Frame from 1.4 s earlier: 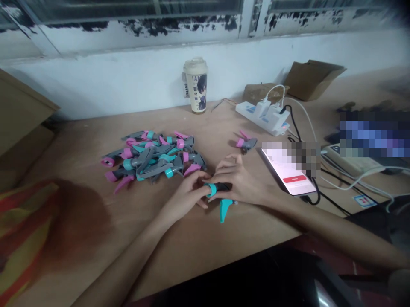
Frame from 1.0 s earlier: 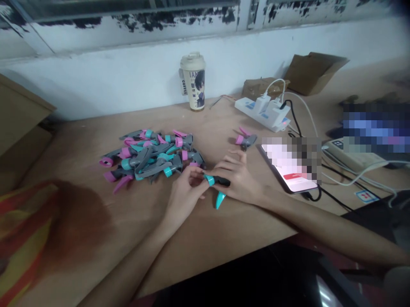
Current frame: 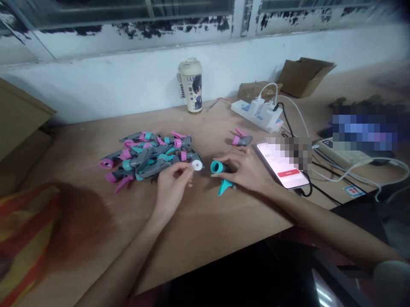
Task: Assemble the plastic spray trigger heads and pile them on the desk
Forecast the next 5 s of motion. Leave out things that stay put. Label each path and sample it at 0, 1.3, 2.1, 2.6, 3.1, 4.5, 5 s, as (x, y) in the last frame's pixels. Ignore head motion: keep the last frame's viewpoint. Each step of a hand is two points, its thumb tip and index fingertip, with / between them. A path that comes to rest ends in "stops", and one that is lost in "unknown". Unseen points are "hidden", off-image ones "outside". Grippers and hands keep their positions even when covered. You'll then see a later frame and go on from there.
teal and grey spray trigger head: (224, 172) (220, 183) (220, 181) (220, 182) (220, 179) hidden hidden
small white round gasket: (197, 165) (208, 176) (209, 175) (209, 176) (211, 173) hidden hidden
left hand: (194, 170)/(196, 174) (208, 180)/(207, 181) (208, 180)/(208, 180) (208, 178)/(210, 178) (208, 181)/(212, 176) (211, 186)/(211, 180) (210, 182)/(209, 178)
right hand: (215, 174)/(215, 165) (210, 185)/(207, 172) (211, 182)/(207, 171) (210, 184)/(207, 170) (212, 181)/(210, 168) (228, 131)/(234, 130) (224, 148)/(229, 145)

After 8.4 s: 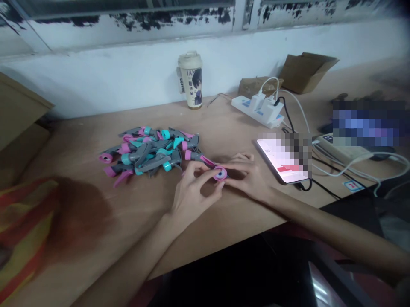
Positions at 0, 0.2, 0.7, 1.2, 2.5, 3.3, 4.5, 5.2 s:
left hand: (219, 184)/(222, 172) (219, 183)/(223, 175) (216, 179)/(220, 178) (213, 183)/(216, 182) (202, 176)/(210, 175) (217, 181)/(223, 178) (217, 181)/(215, 179) (217, 180)/(217, 184)
right hand: (220, 180)/(215, 168) (219, 181)/(214, 170) (217, 184)/(213, 173) (216, 185)/(214, 177) (220, 180)/(218, 166) (219, 179)/(219, 170) (218, 183)/(217, 175) (218, 184)/(216, 174)

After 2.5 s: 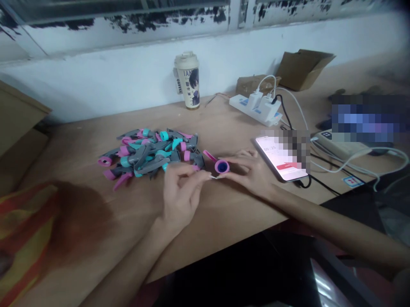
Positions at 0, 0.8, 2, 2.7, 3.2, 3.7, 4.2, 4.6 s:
pink and grey spray trigger head: (223, 165) (222, 170) (223, 175) (222, 176) (223, 177) (221, 170) (212, 156) (193, 152)
small white round gasket: (214, 177) (219, 173) (217, 177) hidden hidden (218, 171) (207, 156) hidden
left hand: (201, 176)/(209, 175) (216, 181)/(222, 178) (216, 181)/(214, 179) (216, 180)/(216, 184) (214, 182)/(216, 182) (208, 173)/(210, 173) (173, 162)/(191, 168) (137, 156)/(164, 159)
right hand: (219, 180)/(217, 166) (218, 179)/(218, 170) (217, 183)/(216, 175) (218, 184)/(215, 174) (218, 184)/(215, 176) (217, 177)/(217, 167) (203, 162)/(206, 152) (185, 169)/(189, 142)

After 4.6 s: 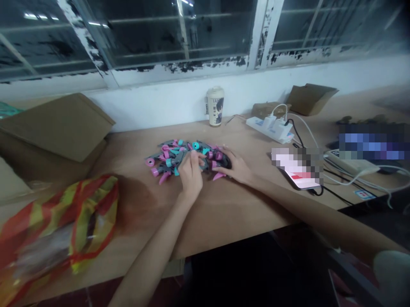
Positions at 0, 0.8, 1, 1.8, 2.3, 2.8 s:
pile of pink and teal spray trigger heads: (183, 159) (187, 158) (187, 158) (185, 165) stops
left hand: (192, 153)/(204, 159) (167, 157)/(156, 150) (167, 155)/(160, 147) (176, 159)/(171, 154) (175, 151)/(167, 145) (148, 152)/(147, 152)
right hand: (215, 170)/(218, 150) (206, 175)/(206, 141) unknown

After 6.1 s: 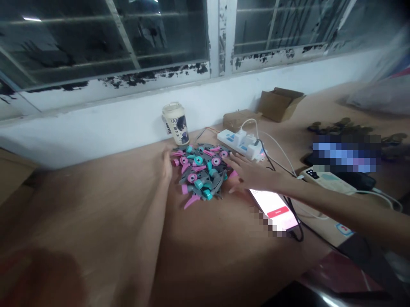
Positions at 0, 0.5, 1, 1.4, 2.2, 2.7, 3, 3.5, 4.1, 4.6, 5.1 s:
teal and grey spray trigger head: hidden hidden (219, 194) (232, 206) (193, 224) (184, 229) (184, 230) (187, 233) (188, 232) (188, 235) (188, 230)
right hand: (227, 192)/(221, 159) (218, 194)/(208, 187) (232, 171)/(226, 166) (240, 207)/(237, 207) (187, 218)/(185, 212) (180, 246)/(174, 234) (182, 245)/(177, 237) (184, 249)/(181, 239) (184, 248)/(183, 241) (186, 250)/(184, 244) (183, 247)/(182, 238)

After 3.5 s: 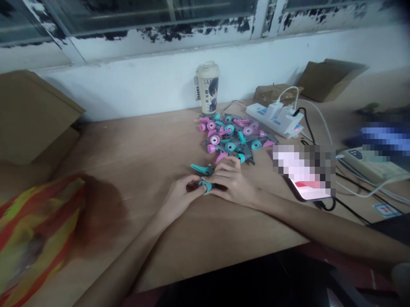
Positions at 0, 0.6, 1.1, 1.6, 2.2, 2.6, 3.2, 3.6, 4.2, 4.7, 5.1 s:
right hand: (208, 190)/(204, 184) (207, 191)/(206, 186) (209, 192)/(207, 188) (207, 190)/(206, 183) (206, 193)/(203, 182) (206, 199)/(201, 188) (207, 200)/(202, 191) (207, 197)/(201, 186) (206, 191)/(202, 185) (209, 187)/(206, 183) (208, 188)/(208, 183)

